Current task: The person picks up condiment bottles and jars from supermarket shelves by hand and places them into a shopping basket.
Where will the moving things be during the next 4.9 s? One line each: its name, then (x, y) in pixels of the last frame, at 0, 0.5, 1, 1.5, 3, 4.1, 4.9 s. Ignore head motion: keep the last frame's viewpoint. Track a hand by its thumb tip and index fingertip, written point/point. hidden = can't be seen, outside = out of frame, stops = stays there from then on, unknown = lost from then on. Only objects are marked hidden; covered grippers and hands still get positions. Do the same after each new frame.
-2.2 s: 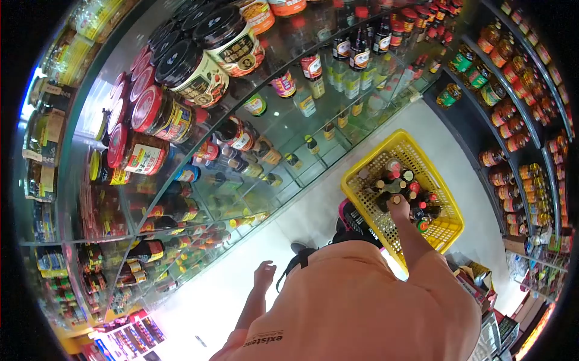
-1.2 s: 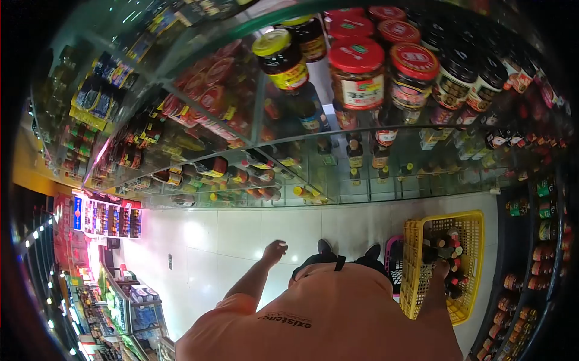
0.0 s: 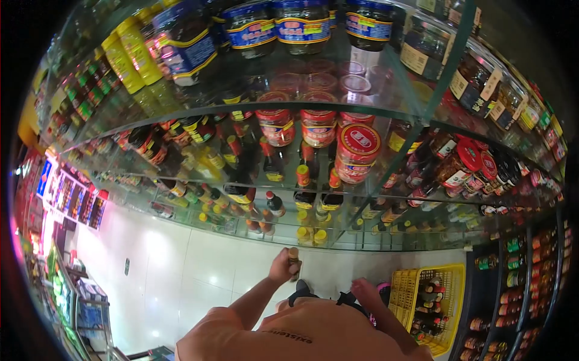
gold-capped bottle with pale green label: (293, 264) (364, 261) (413, 272) (440, 302) hidden hidden (418, 315)
black-lidded jar with red label: hidden hidden hidden hidden hidden (248, 241) (400, 281)
left hand: (300, 264)/(294, 257) (375, 273)/(366, 244) (400, 299)/(405, 278) (409, 297)/(413, 288) (271, 257)/(271, 259) (259, 253)/(240, 234) (381, 288)/(382, 273)
right hand: (351, 290)/(353, 284) (359, 287)/(368, 260) (436, 278)/(438, 267) (463, 308)/(467, 307) (430, 305)/(432, 305) (347, 279)/(347, 273) (418, 279)/(415, 266)

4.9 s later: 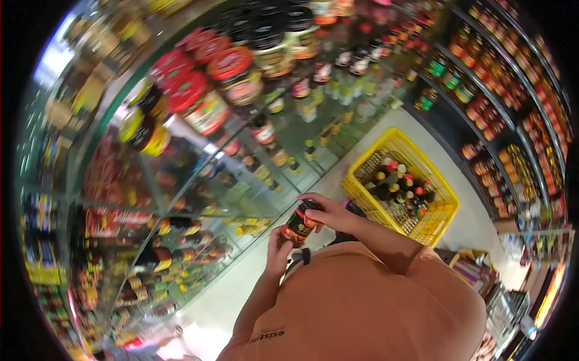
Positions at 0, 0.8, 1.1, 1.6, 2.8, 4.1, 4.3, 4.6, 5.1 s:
black-lidded jar with red label: (301, 223) (419, 208) (414, 203) hidden hidden hidden hidden hidden hidden
yellow squeeze bottle: (40, 266) (40, 266) (40, 266) (40, 266) (40, 266) (215, 263) (276, 239) (323, 216) (417, 198)
left hand: (292, 242)/(286, 226) (313, 232)/(311, 229) (297, 256)/(295, 255) (295, 263)/(289, 263) unknown
right hand: (307, 213)/(300, 200) (417, 212)/(426, 202) (407, 205)/(420, 203) (400, 201)/(410, 200) (359, 203)/(364, 191) (298, 239)/(299, 237) (303, 226)/(300, 215) (340, 205)/(338, 191) (425, 194)/(426, 187)

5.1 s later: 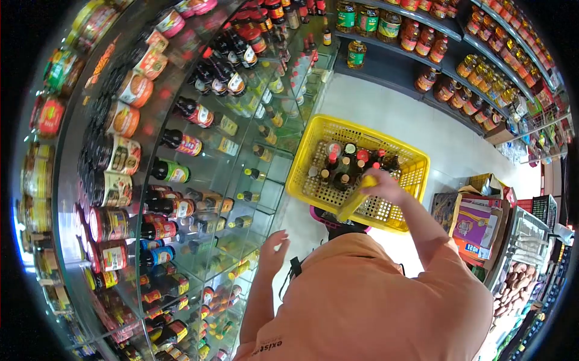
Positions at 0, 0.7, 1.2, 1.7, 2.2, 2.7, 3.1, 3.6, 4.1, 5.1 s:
yellow squeeze bottle: (356, 199) (390, 181) hidden hidden hidden hidden hidden hidden hidden hidden
left hand: (288, 242)/(284, 231) (273, 292)/(272, 291) (276, 288)/(275, 287) (281, 304)/(281, 304) (276, 328)/(279, 327) (256, 344)/(258, 343) (261, 343)/(264, 342) outside/(236, 360) outside outside
right hand: (363, 192)/(363, 180) (385, 188)/(391, 180) (381, 183)/(390, 175) (335, 194)/(336, 188) (279, 260)/(277, 255) (266, 280)/(266, 276) (280, 261)/(280, 258) (269, 281)/(270, 278) (258, 316)/(259, 312) (256, 330)/(257, 326)

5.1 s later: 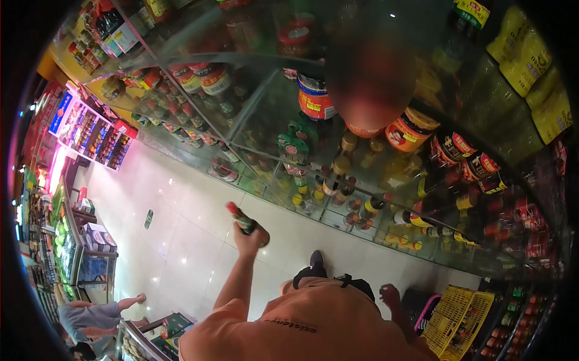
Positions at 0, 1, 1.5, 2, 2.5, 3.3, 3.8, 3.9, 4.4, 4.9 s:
red-capped bottle with green and red label: (248, 225) (424, 340) (436, 347) (465, 328) (490, 325) (468, 311) (461, 308) (462, 308) hidden hidden
left hand: (258, 227)/(246, 221) (404, 344)/(418, 325) (422, 351)/(436, 336) (444, 324)/(459, 313) (401, 300)/(404, 287) (387, 335)/(383, 327) (386, 343)/(381, 336) (387, 340)/(381, 334) (391, 333)/(385, 327) (357, 334)/(350, 330)
right hand: (381, 290)/(382, 289) (440, 347)/(441, 343) (451, 353)/(445, 352) (471, 333)/(469, 333) (491, 328)/(491, 331) (468, 311)/(469, 311) (462, 307)/(461, 307) (462, 309)/(461, 308) (473, 307)/(473, 305) (432, 315)/(431, 317)

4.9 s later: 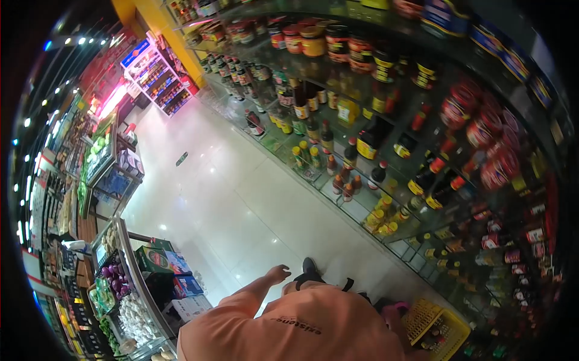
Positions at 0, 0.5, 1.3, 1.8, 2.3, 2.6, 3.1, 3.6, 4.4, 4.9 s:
dark bottle with yellow label: hidden hidden hidden (266, 103) (264, 108) (254, 105) (257, 141) (321, 180) (384, 283) (421, 281)
left hand: (291, 274)/(289, 269) (252, 259)/(252, 260) (263, 201)/(263, 202) (257, 117)/(254, 116) (272, 107)/(272, 102) (255, 104)/(255, 106) (258, 135)/(258, 137) (314, 179)/(332, 164) (355, 269)/(373, 263) (396, 266)/(414, 260)
right hand: (384, 308)/(383, 311) (362, 263)/(363, 263) (375, 249)/(375, 250) (326, 237)/(328, 238) (312, 254)/(313, 255) (310, 250)/(311, 252) (313, 210)/(319, 212) (302, 185)/(323, 186) (397, 304)/(404, 298) (436, 303)/(431, 305)

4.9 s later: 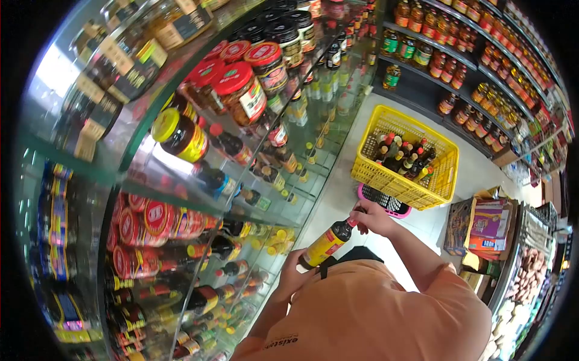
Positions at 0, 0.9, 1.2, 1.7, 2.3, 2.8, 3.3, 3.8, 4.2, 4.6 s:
dark bottle with yellow label: (327, 243) (403, 151) (394, 163) hidden hidden hidden hidden hidden hidden hidden
left hand: (316, 267)/(307, 250) (334, 285)/(330, 282) (339, 277)/(338, 277) (352, 295)/(352, 297) (359, 333)/(360, 333) (355, 357)/(357, 354) outside outside outside outside
right hand: (352, 215)/(354, 217) (402, 152)/(405, 148) (395, 167)/(396, 164) (389, 169)/(388, 165) (354, 221)/(355, 220) (340, 267)/(341, 265) (296, 291)/(298, 287) (279, 305)/(281, 300) (256, 352)/(256, 348) (255, 345)/(258, 342)

